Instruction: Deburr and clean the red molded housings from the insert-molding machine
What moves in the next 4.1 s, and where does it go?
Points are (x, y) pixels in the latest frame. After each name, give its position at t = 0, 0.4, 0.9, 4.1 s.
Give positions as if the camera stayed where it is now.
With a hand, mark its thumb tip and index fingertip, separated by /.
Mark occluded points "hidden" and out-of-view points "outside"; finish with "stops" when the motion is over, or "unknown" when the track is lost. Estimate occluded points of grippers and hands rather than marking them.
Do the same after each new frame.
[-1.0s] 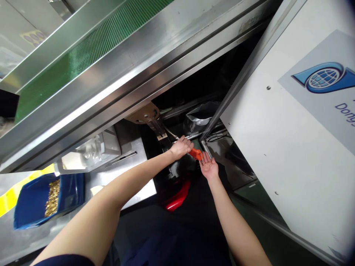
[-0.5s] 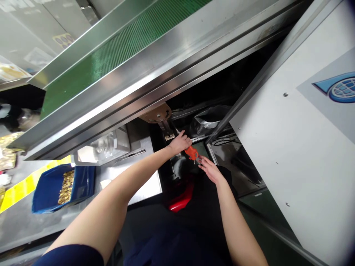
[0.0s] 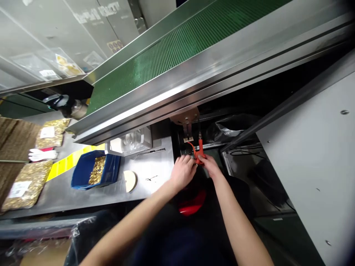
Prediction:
orange air blow gun: (199, 154) (183, 151) (179, 153) (179, 153)
left hand: (195, 165)/(194, 165) (177, 219)/(179, 226) (165, 213)/(162, 228) (178, 243)/(181, 228)
right hand: (196, 154)/(196, 154) (191, 146)/(189, 147) (200, 159)/(197, 162) (197, 218)/(195, 209)

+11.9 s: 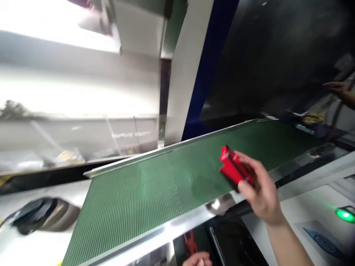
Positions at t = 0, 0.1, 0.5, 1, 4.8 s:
red and black molded housing: (236, 168) (214, 242) outside outside hidden
right hand: (237, 177)/(238, 158) (223, 262)/(211, 234) outside outside unknown

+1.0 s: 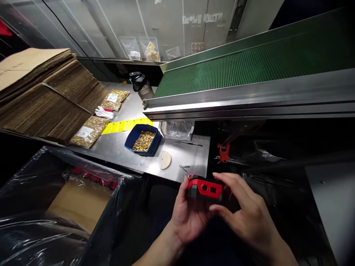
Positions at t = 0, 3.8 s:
orange air blow gun: (224, 153) (160, 248)
red and black molded housing: (204, 189) (142, 247)
left hand: (188, 177)/(208, 182) (127, 249)/(138, 239)
right hand: (212, 207)/(215, 176) (156, 247)/(163, 243)

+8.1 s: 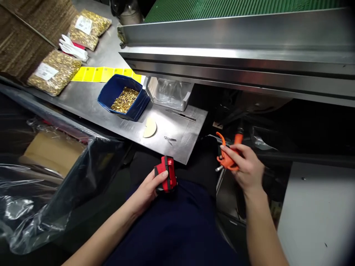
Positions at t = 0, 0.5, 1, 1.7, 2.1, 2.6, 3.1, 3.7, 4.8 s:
orange air blow gun: (230, 157) (214, 134) stops
red and black molded housing: (166, 175) (179, 188) (179, 186) (174, 187) (174, 188) (177, 188) stops
left hand: (168, 171)/(170, 172) (186, 186)/(184, 176) (186, 189)/(182, 176) (181, 198)/(172, 170) (181, 198)/(173, 179) (182, 199)/(174, 180) (180, 200)/(173, 180) (182, 200)/(174, 178) (183, 201)/(175, 176)
right hand: (227, 158)/(222, 148) (213, 138)/(215, 127) (227, 149)/(236, 138) (180, 193)/(177, 191) (180, 193)/(178, 191) (185, 192)/(184, 192) (188, 188)/(188, 188) (185, 190)/(182, 189) (189, 185)/(188, 190)

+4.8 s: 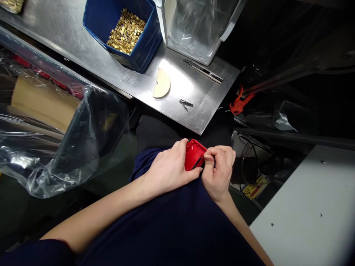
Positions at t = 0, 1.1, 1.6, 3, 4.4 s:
red and black molded housing: (195, 155) (183, 165) (183, 160) (185, 163) (181, 161)
left hand: (199, 168)/(190, 143) (188, 171)/(186, 146) (188, 167)/(185, 150) (190, 196)/(195, 147) (176, 181)/(192, 147)
right hand: (210, 154)/(207, 159) (197, 164)/(190, 148) (200, 161)/(203, 156) (203, 155)/(200, 158) (201, 163)/(201, 176)

